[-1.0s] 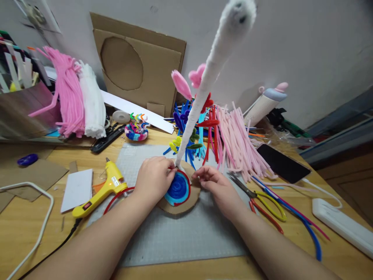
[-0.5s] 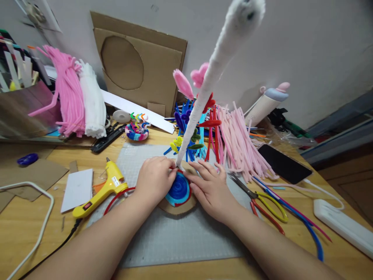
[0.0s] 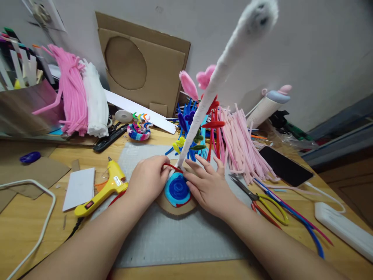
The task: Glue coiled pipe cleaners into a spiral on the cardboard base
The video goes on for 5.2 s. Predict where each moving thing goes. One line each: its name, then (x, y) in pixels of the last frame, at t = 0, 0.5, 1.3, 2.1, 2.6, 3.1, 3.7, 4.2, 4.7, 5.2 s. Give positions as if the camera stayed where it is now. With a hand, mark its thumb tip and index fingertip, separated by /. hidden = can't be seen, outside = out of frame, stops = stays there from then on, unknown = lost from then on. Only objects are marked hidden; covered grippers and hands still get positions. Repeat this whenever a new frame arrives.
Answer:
red pipe cleaner: (121, 195) (167, 169) (169, 177) stops
left hand: (168, 168)/(169, 168) (166, 170)/(165, 173) (166, 184)/(166, 188) (163, 186)/(163, 191) (163, 186)/(164, 191) (163, 186)/(163, 191) (164, 186)/(163, 191) (164, 186)/(163, 192) (166, 185)/(164, 191) (163, 187)/(163, 192)
right hand: (187, 183)/(182, 177) (187, 179)/(179, 174) (187, 178)/(179, 173) (186, 177)/(180, 174) (190, 181)/(184, 179) (187, 188)/(183, 188) (187, 189)/(183, 188) (190, 181)/(183, 181) (193, 181)/(183, 171) (187, 188)/(179, 170)

